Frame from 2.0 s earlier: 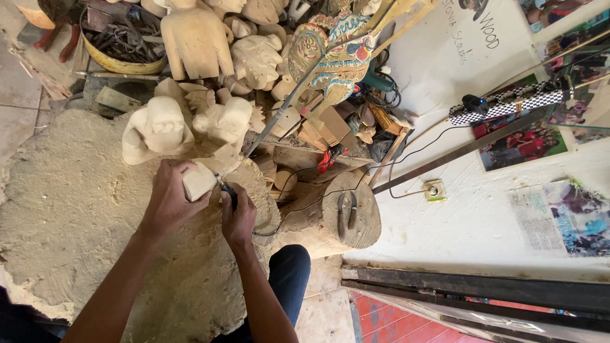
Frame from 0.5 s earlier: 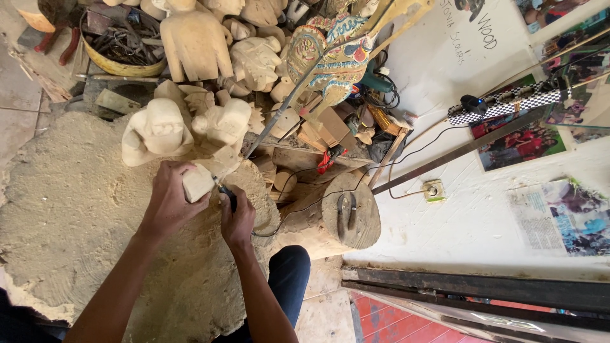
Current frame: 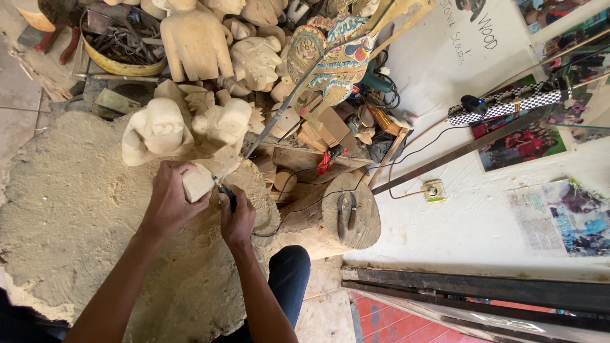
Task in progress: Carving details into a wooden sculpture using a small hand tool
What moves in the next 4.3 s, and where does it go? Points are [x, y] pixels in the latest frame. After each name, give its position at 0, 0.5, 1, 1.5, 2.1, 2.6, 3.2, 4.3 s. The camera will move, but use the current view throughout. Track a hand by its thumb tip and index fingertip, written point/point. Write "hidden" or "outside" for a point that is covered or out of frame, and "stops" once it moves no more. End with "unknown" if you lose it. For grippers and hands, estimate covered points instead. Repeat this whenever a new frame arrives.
left hand: [205, 199]/[192, 168] [206, 199]/[192, 168] [205, 197]/[190, 167] [200, 179]/[191, 160] [204, 172]/[190, 163] [204, 169]/[204, 157] [205, 169]/[207, 163] [200, 170]/[203, 164]

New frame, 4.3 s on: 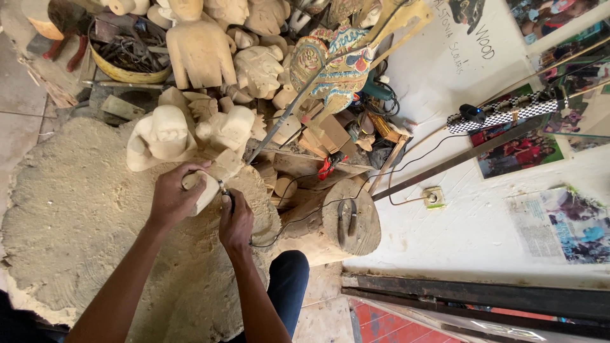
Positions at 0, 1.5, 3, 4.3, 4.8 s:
right hand: [227, 196]/[225, 193] [217, 204]/[218, 199] [222, 199]/[221, 194] stops

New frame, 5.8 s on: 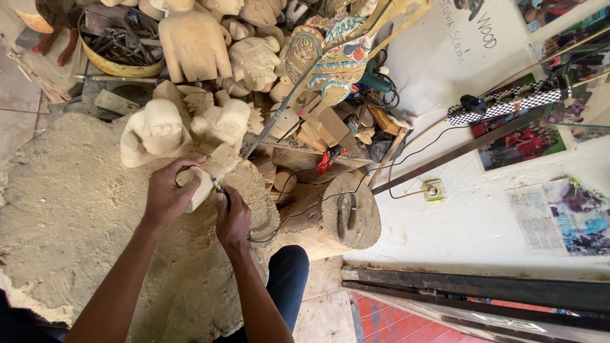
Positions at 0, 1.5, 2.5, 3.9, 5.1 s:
black corded rotary carving tool: [224, 194] [224, 193] [221, 196] [224, 201] [219, 206]
right hand: [220, 194]/[219, 187] [219, 193]/[219, 187] [218, 196]/[217, 191] [214, 200]/[219, 199] [211, 204]/[217, 203]

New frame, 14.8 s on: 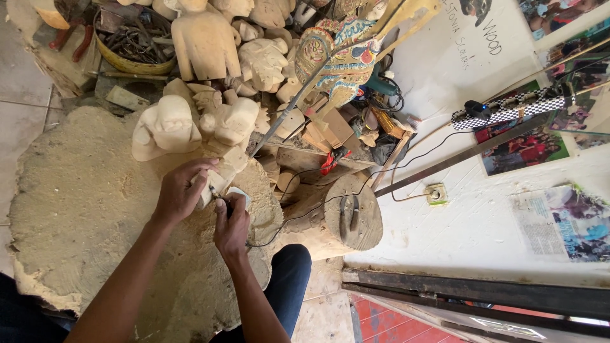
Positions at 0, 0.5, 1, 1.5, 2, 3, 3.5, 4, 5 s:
left hand: [207, 167]/[215, 167] [205, 170]/[216, 168] [206, 170]/[216, 167] [207, 170]/[217, 168] [206, 175]/[218, 174] [214, 202]/[210, 171] stops

